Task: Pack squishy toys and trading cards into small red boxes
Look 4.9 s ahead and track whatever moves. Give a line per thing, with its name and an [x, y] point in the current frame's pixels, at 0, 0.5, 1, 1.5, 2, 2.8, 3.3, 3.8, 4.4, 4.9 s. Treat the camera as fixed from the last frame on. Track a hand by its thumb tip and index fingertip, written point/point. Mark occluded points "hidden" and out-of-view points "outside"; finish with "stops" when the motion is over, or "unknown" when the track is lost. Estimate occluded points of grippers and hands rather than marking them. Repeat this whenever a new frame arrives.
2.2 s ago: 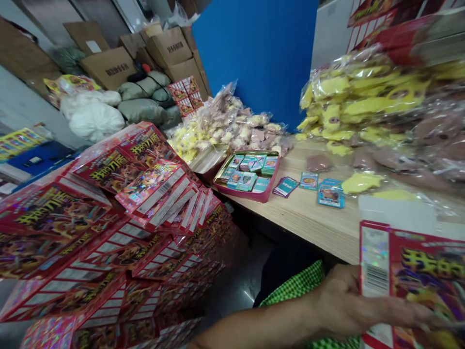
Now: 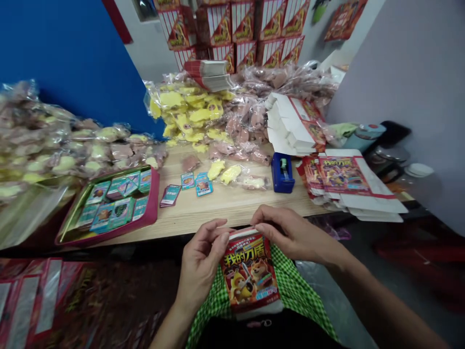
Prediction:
small red printed box: [249, 273] [243, 269] [216, 192] [231, 185] [233, 185] [230, 184] [228, 182] [207, 208] [224, 208] [223, 200]
bagged cream squishy toy: [252, 181] [252, 181] [252, 181] [252, 181] [252, 181] [252, 181] [252, 181] [255, 179] [240, 190] hidden
left hand: [228, 234]/[227, 226] [229, 243]/[233, 235] [210, 197]/[214, 180] [226, 187]/[230, 182] [227, 191]/[232, 185] [226, 190]/[231, 181] [231, 180]/[230, 177] [187, 193]/[182, 192] [221, 221]/[222, 188] [228, 220]/[220, 181]
right hand: [256, 227]/[257, 234] [253, 239]/[250, 240] [292, 181]/[288, 176] [288, 178]/[291, 185] [286, 186]/[287, 192] [229, 185]/[233, 166] [229, 185]/[240, 164] [258, 198]/[249, 178] [264, 197]/[240, 181] [258, 210]/[226, 184]

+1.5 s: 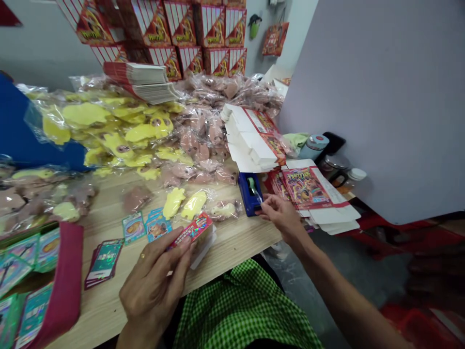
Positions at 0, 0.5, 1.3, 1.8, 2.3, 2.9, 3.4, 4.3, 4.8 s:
small red printed box: [193, 238] [196, 237] [192, 237] [188, 234] [165, 272] [190, 260] [184, 263] [202, 275] [202, 275]
bagged cream squishy toy: [223, 209] [223, 209] [223, 209] [223, 209] [224, 209] [208, 232] hidden hidden hidden
teal trading card: [158, 230] [158, 230] [158, 230] [158, 230] [158, 230] [158, 230] [158, 230] [154, 230] [151, 216]
left hand: [186, 247]/[190, 242] [188, 253]/[193, 247] [185, 254]/[189, 243] [190, 238]/[189, 232] [124, 270]/[116, 265] [188, 286]/[183, 237] [196, 290]/[177, 232] [141, 232]/[128, 217] [143, 222]/[135, 214]
right hand: [259, 204]/[264, 210] [260, 220]/[262, 227] [187, 250]/[193, 208] [189, 247]/[201, 202] [231, 236]/[217, 212] [238, 236]/[205, 223] [234, 275]/[182, 258] [164, 241]/[159, 238] [158, 219]/[158, 214]

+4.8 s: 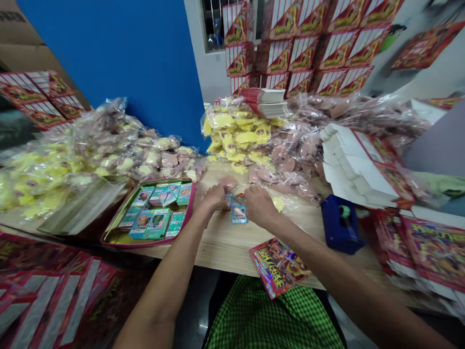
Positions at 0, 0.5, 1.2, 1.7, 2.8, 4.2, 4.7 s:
small red printed box: [280, 266] [280, 266] [280, 266] [280, 266] [284, 234] [293, 234] [296, 236]
teal trading card: [227, 202] [225, 198] [223, 194] hidden [325, 203] hidden hidden
teal trading card: [240, 199] [240, 203] [260, 194] [241, 205] [245, 206] stops
right hand: [244, 203]/[243, 200] [246, 218]/[238, 211] [271, 193]/[269, 199] [243, 219]/[238, 218] [347, 207]/[330, 193] [319, 239]/[319, 223] [324, 247]/[313, 236]

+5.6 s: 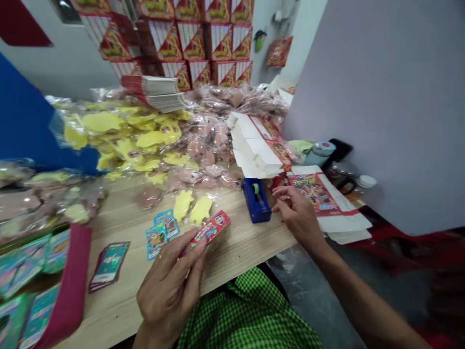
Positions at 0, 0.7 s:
small red printed box: [206, 234] [216, 234]
left hand: [203, 253]/[212, 241] [213, 253]/[218, 244]
right hand: [272, 203]/[269, 200] [267, 216]/[273, 223]

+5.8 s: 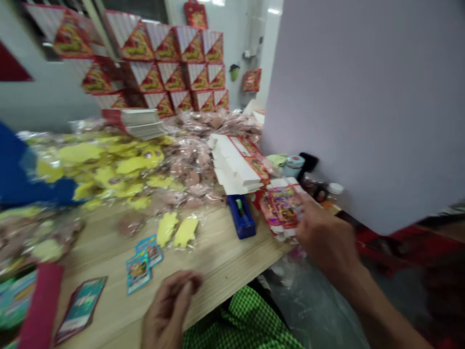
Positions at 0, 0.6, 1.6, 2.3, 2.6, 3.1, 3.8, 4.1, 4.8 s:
small red printed box: [287, 205] [195, 307] [203, 302] [184, 330] [191, 342] outside [172, 282] [175, 276] [169, 279]
left hand: [193, 283]/[191, 275] [195, 334]/[198, 283] unknown
right hand: [302, 216]/[296, 192] [209, 284]/[207, 294] [212, 284]/[203, 281] [201, 301]/[200, 310] [200, 295]/[201, 307] [208, 336]/outside [247, 223]/[250, 227] [254, 237]/[257, 243] [168, 297]/[172, 244]

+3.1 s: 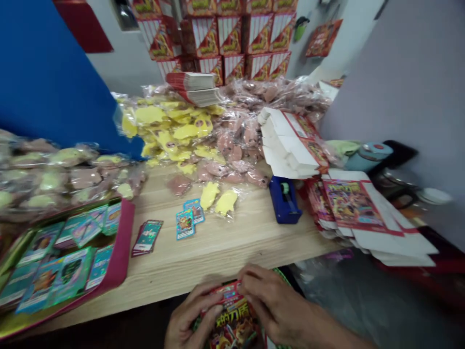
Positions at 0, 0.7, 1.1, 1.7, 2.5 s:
small red printed box: [232, 320] [223, 242] stops
left hand: [217, 307]/[223, 296] [213, 252]/[221, 244] [213, 252]/[221, 242] [215, 254]/[215, 251] [227, 245]/[226, 243]
right hand: [249, 299]/[241, 309] [295, 210]/[297, 215] [301, 226]/[304, 234] [228, 255]/[225, 210] [227, 249]/[234, 212]

